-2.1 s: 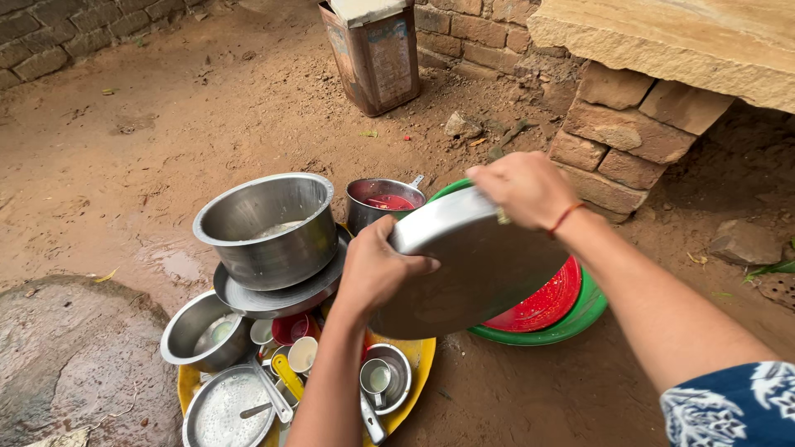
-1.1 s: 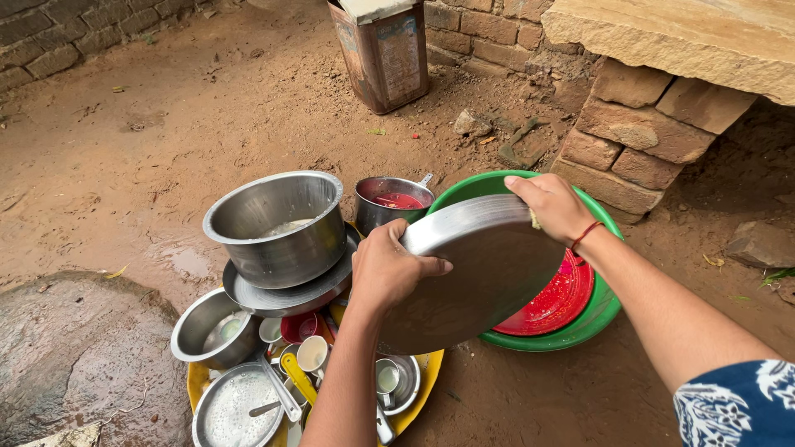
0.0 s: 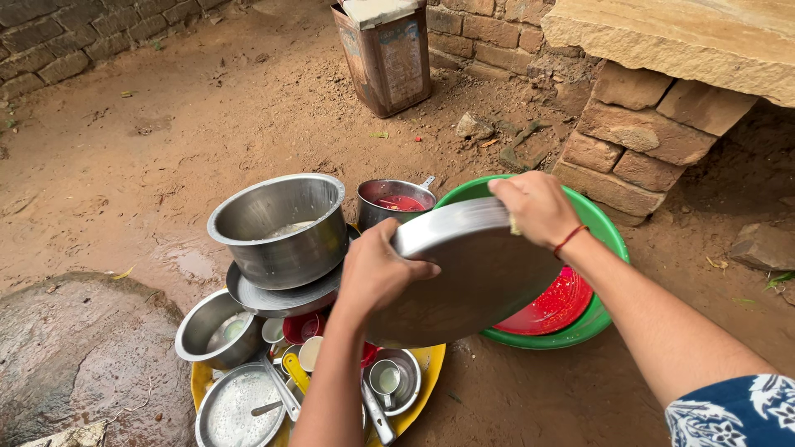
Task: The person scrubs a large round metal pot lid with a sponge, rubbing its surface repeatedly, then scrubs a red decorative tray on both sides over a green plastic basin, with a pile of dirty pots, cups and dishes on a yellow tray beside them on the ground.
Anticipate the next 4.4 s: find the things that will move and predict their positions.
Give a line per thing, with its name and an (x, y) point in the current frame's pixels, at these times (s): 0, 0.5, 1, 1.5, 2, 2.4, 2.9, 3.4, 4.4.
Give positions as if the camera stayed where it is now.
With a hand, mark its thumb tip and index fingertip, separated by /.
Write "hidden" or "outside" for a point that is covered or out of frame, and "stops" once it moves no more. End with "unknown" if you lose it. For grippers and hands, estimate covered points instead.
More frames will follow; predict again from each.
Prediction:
large round steel plate: (467, 273) (454, 289) (478, 259) (486, 265) (479, 257) (496, 254) (473, 274) (488, 260) (482, 246)
yellow scrub sponge: (513, 223) (450, 255) (553, 208) (478, 236) (505, 211) (536, 196) (457, 247) (542, 201) (544, 183)
left hand: (435, 272)/(407, 244) (459, 271)/(436, 234) (440, 266)/(417, 245) (466, 265)/(435, 238) (468, 261)/(438, 245) (456, 263)/(426, 251) (470, 253)/(443, 229) (458, 259)/(428, 250) (457, 246)/(426, 232)
right hand: (496, 182)/(516, 209) (428, 208)/(447, 228) (529, 165)/(532, 199) (459, 187)/(472, 206) (484, 165)/(501, 190) (512, 153)/(541, 181) (427, 197)/(449, 217) (517, 158)/(542, 185) (510, 141)/(529, 177)

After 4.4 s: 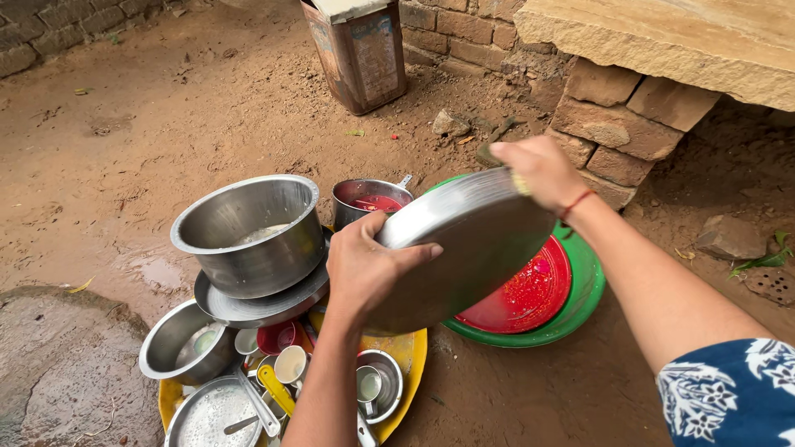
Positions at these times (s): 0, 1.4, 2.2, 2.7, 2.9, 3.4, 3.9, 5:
large round steel plate: (460, 251) (423, 255) (416, 276) stops
yellow scrub sponge: (520, 184) (512, 272) (433, 281) (375, 285) (400, 260) (413, 293) (444, 254) (428, 274)
left hand: (433, 253)/(402, 238) (325, 273)/(353, 271) (326, 292)/(352, 290) (335, 295)/(361, 290) (334, 294)/(360, 292) (337, 291)/(362, 289) (337, 296)/(360, 295) (334, 279)/(348, 282)
right hand: (486, 141)/(506, 177) (515, 244)/(506, 253) (428, 284)/(429, 252) (375, 299)/(372, 270) (395, 264)/(398, 239) (416, 299)/(415, 266) (439, 259)/(447, 235) (409, 295)/(407, 264)

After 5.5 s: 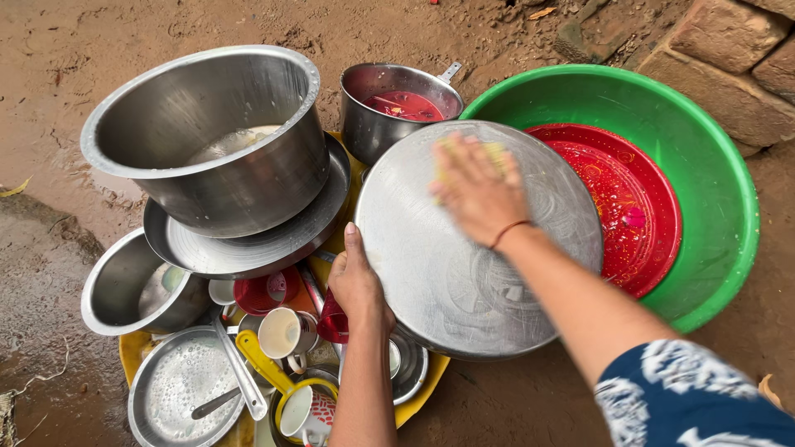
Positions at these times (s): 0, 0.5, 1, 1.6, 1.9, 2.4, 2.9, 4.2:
large round steel plate: (477, 238) (476, 240) (480, 236) (475, 238) (478, 238) (484, 236) (475, 243) (480, 268)
yellow scrub sponge: (472, 164) (533, 156) (396, 193) (540, 187) (441, 246) (459, 158) (577, 180) (669, 340)
left hand: (348, 226)/(370, 251) (347, 223)/(368, 248) (345, 223)/(367, 249) (345, 228)/(371, 242) (344, 228)/(370, 233) (349, 241)/(372, 243) (342, 246)/(365, 248) (286, 203)/(365, 203)
right hand: (431, 184)/(438, 140) (490, 162)/(511, 127) (357, 229)/(353, 183) (503, 211)/(512, 162) (412, 291)/(402, 240) (416, 187)/(420, 144) (558, 165)/(565, 176) (598, 376)/(678, 322)

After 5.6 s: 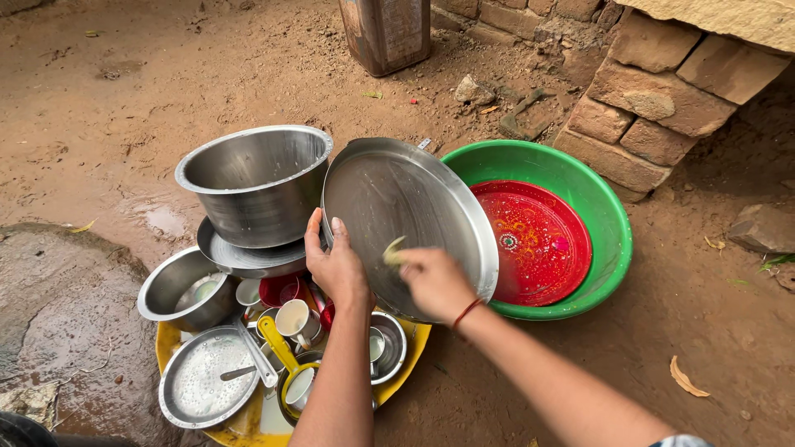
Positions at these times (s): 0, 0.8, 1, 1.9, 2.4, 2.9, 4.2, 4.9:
large round steel plate: (407, 230) (397, 218) (393, 202) (418, 215) (426, 204) (423, 202) (426, 209) (432, 199)
yellow scrub sponge: (396, 253) (471, 270) (456, 271) (485, 274) (477, 273) (469, 273) (495, 265) (436, 263)
left hand: (336, 221)/(319, 210) (319, 218)/(302, 205) (322, 217)/(300, 204) (340, 212)/(324, 198) (364, 225)/(335, 212) (344, 225)/(327, 210) (341, 215)/(322, 207) (356, 231)/(335, 219)
right hand: (404, 269)/(391, 258) (492, 298)/(461, 284) (458, 301)/(443, 285) (491, 295)/(487, 293) (414, 281)/(413, 277) (465, 293)/(458, 289) (495, 290)/(487, 284) (433, 290)/(429, 283)

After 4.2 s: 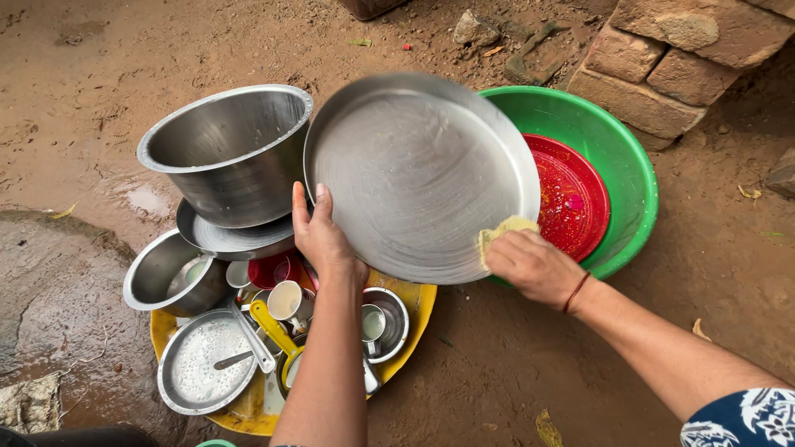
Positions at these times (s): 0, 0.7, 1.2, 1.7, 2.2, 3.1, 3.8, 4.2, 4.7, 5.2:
large round steel plate: (421, 178) (427, 167) (403, 162) (409, 162) (419, 167) (422, 169) (425, 181) (421, 168) (421, 197) (433, 203)
yellow scrub sponge: (503, 238) (434, 242) (502, 199) (414, 242) (520, 201) (435, 244) (499, 243) (473, 238) (502, 249) (450, 240)
left hand: (321, 191)/(301, 182) (340, 209)/(316, 196) (311, 209)/(293, 191) (324, 205)/(306, 194) (317, 192)/(311, 175) (333, 205)/(313, 193) (335, 184)/(311, 175) (343, 203)/(317, 190) (328, 211)/(314, 191) (336, 220)/(327, 198)
right hand: (503, 267)/(493, 261) (432, 273)/(426, 265) (510, 228)/(492, 225) (418, 270)/(408, 264) (523, 232)/(519, 226) (421, 271)/(417, 267) (496, 270)/(488, 268) (425, 256)/(421, 251) (525, 277)/(496, 271) (476, 232)/(449, 239)

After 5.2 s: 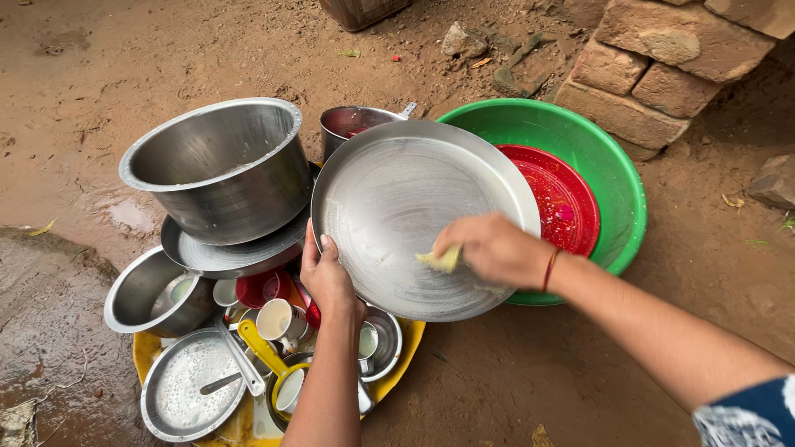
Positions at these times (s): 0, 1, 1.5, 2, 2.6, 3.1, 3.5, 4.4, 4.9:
large round steel plate: (425, 220) (465, 227) (434, 209) (420, 211) (396, 210) (372, 190) (378, 189) (438, 205) (471, 223)
yellow scrub sponge: (442, 258) (412, 162) (497, 167) (392, 252) (487, 253) (430, 270) (380, 286) (358, 240) (384, 153)
left hand: (326, 238)/(316, 216) (347, 228)/(341, 207) (325, 225)/(317, 200) (318, 230)/(305, 209) (299, 231)/(287, 211) (283, 235)/(264, 218) (285, 232)/(268, 216) (317, 229)/(316, 210) (341, 225)/(337, 202)
right hand: (469, 251)/(441, 258) (386, 194)/(397, 144) (466, 190)/(495, 146) (378, 287)/(378, 238) (485, 272)/(480, 259) (422, 303)/(422, 278) (414, 310)/(385, 289) (379, 278)/(337, 254) (357, 207)/(372, 148)

